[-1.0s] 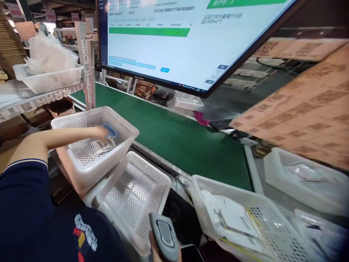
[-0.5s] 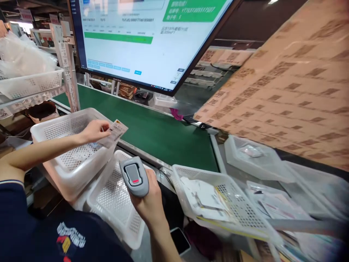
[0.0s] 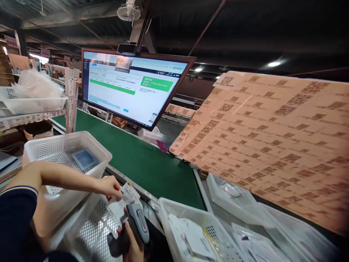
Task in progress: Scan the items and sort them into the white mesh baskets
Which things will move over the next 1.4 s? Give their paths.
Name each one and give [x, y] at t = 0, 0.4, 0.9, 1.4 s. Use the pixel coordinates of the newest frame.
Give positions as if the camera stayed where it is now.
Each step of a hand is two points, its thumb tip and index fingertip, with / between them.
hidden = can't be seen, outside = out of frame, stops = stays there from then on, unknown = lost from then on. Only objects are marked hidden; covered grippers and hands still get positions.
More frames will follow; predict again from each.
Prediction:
gray handheld barcode scanner: [136, 224] [147, 226] [151, 238] [156, 253]
small clear packet with white label: [125, 199] [117, 206] [117, 204] [116, 210]
left hand: [121, 198]/[117, 197] [122, 208]/[109, 196] [126, 200]/[111, 197] [122, 199]/[111, 205]
right hand: [124, 222]/[121, 221] [132, 226]/[132, 229] unknown

